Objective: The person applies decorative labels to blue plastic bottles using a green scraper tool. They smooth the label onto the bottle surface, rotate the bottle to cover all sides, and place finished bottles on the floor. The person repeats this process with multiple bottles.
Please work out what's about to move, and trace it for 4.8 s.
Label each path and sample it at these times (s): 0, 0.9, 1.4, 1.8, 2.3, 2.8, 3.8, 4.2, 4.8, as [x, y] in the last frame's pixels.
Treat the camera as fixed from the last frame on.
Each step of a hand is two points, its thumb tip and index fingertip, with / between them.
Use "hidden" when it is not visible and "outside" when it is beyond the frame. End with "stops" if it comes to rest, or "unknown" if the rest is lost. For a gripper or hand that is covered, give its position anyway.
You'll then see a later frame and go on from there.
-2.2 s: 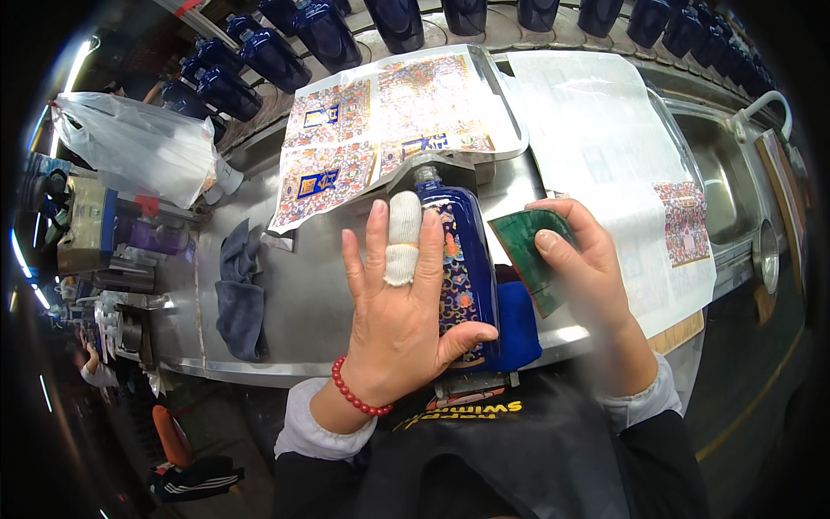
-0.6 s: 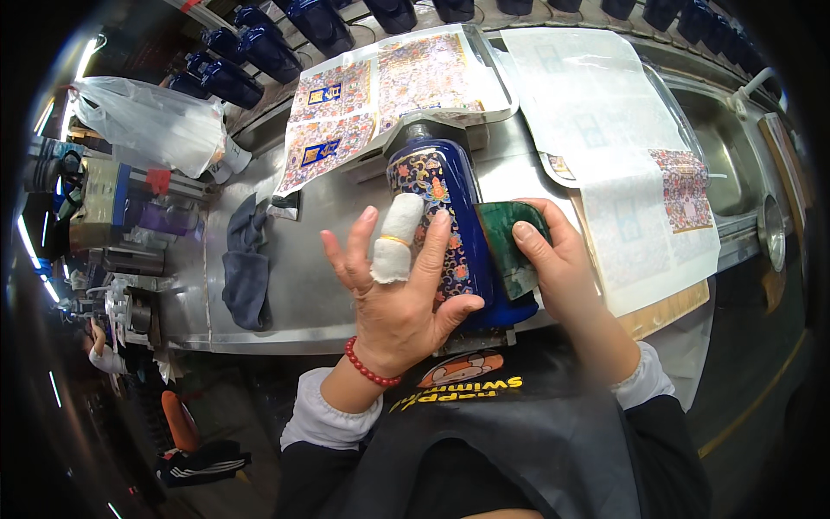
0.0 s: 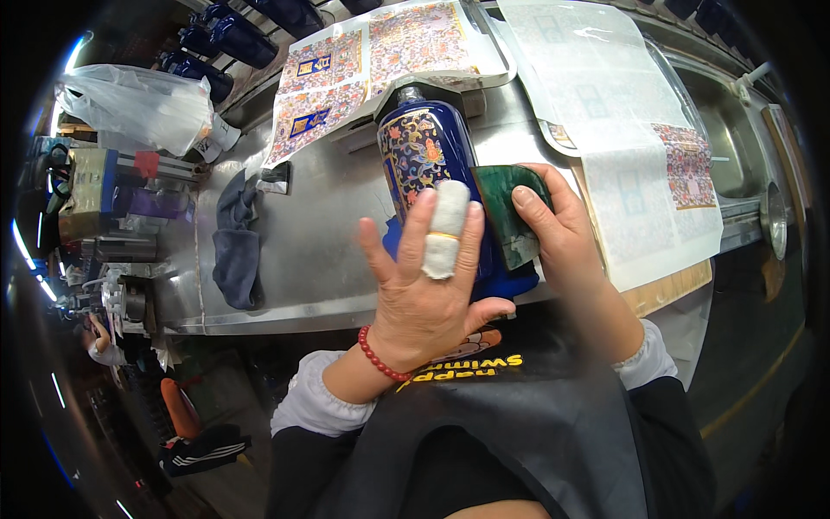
green scraper: [507, 210] [506, 208] [508, 210] [508, 216] [507, 217] [519, 186] [522, 156] [484, 149] [466, 122]
left hand: [518, 309]/[472, 214] [513, 340]/[500, 257] [518, 321]/[488, 215] [507, 277]/[429, 155] [504, 231]/[426, 115] [465, 283]/[384, 191] [472, 285]/[388, 192] [473, 283]/[387, 192] [452, 276]/[381, 149]
right hand: [517, 188]/[504, 175] [516, 186]/[504, 176] [515, 190]/[505, 182] [515, 192]/[507, 185] [517, 195]/[509, 188] [528, 175]/[524, 165] [516, 138]/[522, 139] [488, 125]/[482, 126] [457, 93]/[452, 85]

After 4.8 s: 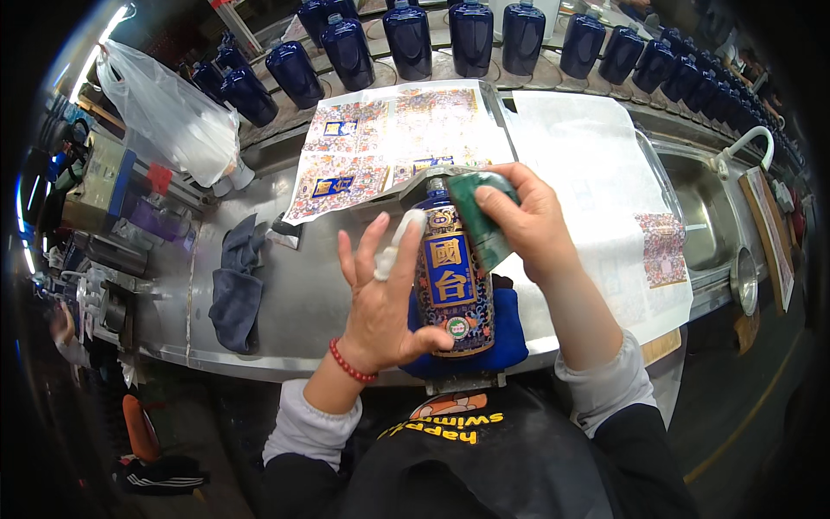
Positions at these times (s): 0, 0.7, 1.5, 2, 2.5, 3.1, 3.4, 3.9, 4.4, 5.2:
green scraper: [482, 215] [491, 226] [486, 350] [502, 349] [521, 313] [481, 376] [471, 377] [484, 384] [478, 387] [521, 321]
left hand: [459, 347]/[408, 230] [441, 300]/[397, 208] [458, 349]/[407, 268] [435, 342]/[401, 261] [455, 357]/[406, 264] [442, 342]/[408, 260] [450, 357]/[403, 265] [466, 353]/[404, 271] [449, 345]/[411, 268] [488, 346]/[422, 255]
right hand: [480, 190]/[474, 180] [493, 199]/[487, 189] [511, 366]/[498, 358] [518, 362]/[511, 358] [519, 299]/[519, 286] [499, 379]/[484, 370] [497, 363]/[475, 355] [501, 387]/[486, 376] [505, 381]/[484, 374] [518, 307]/[521, 297]

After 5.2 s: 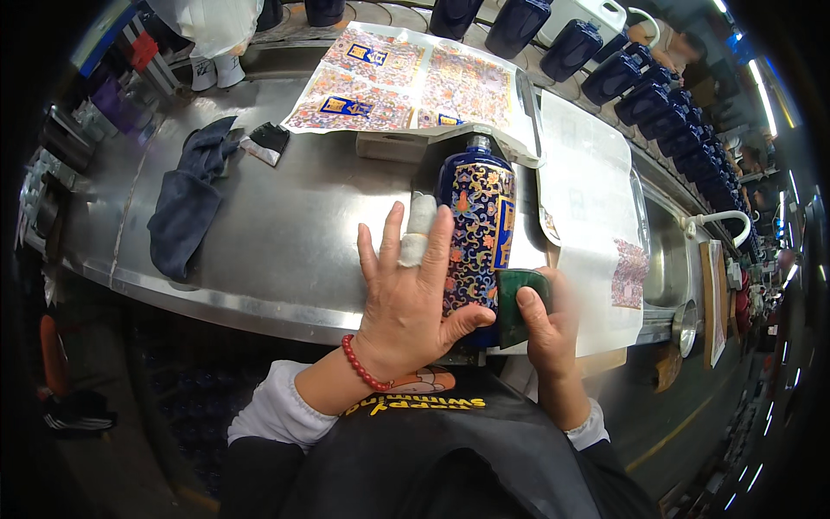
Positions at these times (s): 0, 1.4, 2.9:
left hand: [499, 322]/[448, 208] [489, 263]/[442, 159] [453, 363]/[454, 295]

